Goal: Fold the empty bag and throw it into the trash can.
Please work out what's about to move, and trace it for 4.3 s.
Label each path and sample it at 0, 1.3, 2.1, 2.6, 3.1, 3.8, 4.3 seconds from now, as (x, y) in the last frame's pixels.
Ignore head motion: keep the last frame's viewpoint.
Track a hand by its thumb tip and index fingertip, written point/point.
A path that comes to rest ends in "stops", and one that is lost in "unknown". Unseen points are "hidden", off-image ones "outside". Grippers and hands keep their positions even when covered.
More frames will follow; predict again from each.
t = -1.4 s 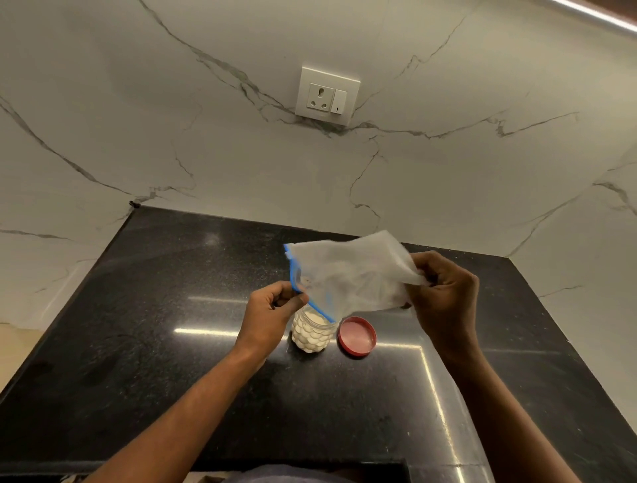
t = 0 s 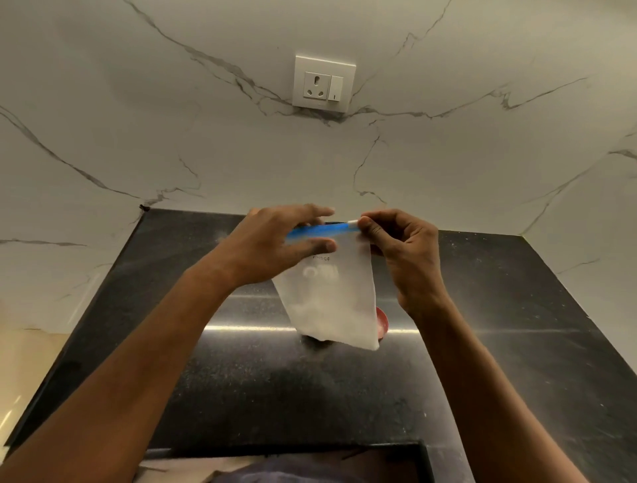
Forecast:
translucent zip bag with blue seal: (330, 284) (332, 270) (341, 254) (324, 248) (331, 255) (308, 251) (314, 270)
left hand: (332, 243)/(331, 213) (312, 261)/(311, 246) (276, 271)/(294, 251) (292, 238)/(299, 234) (313, 258)/(319, 255) (339, 247)/(330, 243) (306, 258)/(312, 252)
right hand: (367, 223)/(363, 219) (408, 213)/(397, 211) (380, 277)/(372, 268) (389, 259)/(363, 254) (335, 253)/(341, 241) (320, 272)/(329, 227) (329, 261)/(318, 253)

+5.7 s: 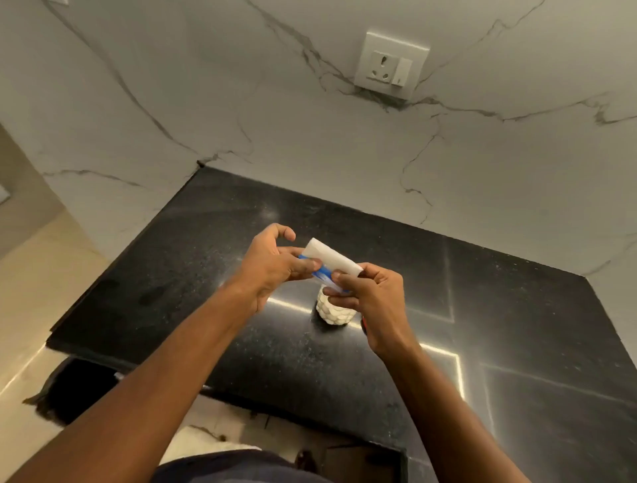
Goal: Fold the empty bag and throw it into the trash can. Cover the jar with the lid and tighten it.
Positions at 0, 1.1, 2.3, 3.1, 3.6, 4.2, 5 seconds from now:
translucent zip bag with blue seal: (331, 264) (58, 373) (107, 393) stops
clear textured jar: (335, 307) (335, 307) (335, 307) (335, 307) (343, 290) (345, 289) (335, 297)
red round jar lid: (363, 326) (363, 326) (363, 326) (363, 326) (374, 318) (395, 273) (345, 276)
left hand: (317, 265)/(298, 238) outside outside (181, 370)/(181, 354) (356, 322)/(332, 272) (359, 316)/(339, 272) (358, 317)/(337, 275)
right hand: (336, 275)/(339, 270) outside/(7, 409) (12, 437)/(5, 438) (249, 377)/(255, 370) (365, 326)/(374, 301) (386, 265)/(409, 258) (326, 287)/(350, 258)

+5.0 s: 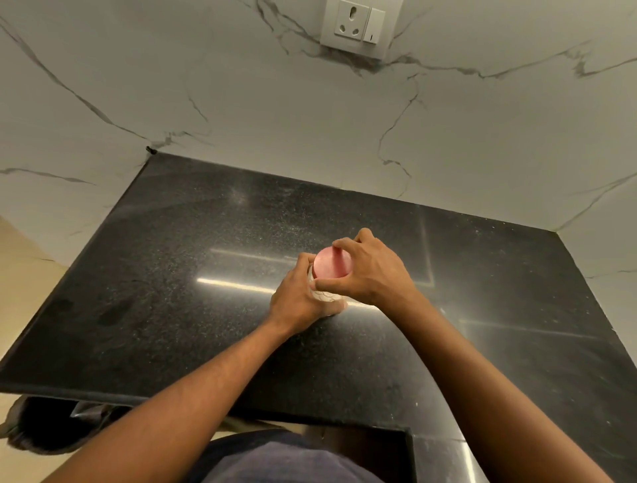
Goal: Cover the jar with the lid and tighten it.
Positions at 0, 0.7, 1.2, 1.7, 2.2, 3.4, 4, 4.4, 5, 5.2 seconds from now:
right hand: (313, 281)/(336, 245) (310, 267)/(348, 261) (323, 288)/(315, 246) (311, 248)/(354, 260) (309, 255)/(349, 262) (308, 256)/(356, 272) (307, 253)/(355, 264) (316, 281)/(335, 255) (307, 274)/(342, 263) (309, 270)/(342, 249)

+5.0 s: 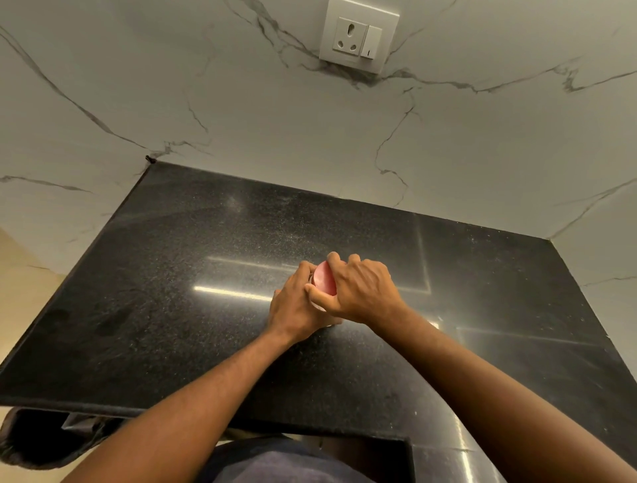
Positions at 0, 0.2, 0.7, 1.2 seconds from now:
clear textured jar: (317, 303) (319, 300) (322, 286) (301, 232)
red round jar lid: (326, 278) (329, 275) (325, 262) (304, 207)
left hand: (348, 316)/(321, 277) (350, 316)/(326, 268) (323, 299)/(312, 257) (294, 241)/(285, 211)
right hand: (306, 283)/(341, 272) (308, 279)/(340, 258) (315, 287)/(339, 251) (294, 226)/(317, 204)

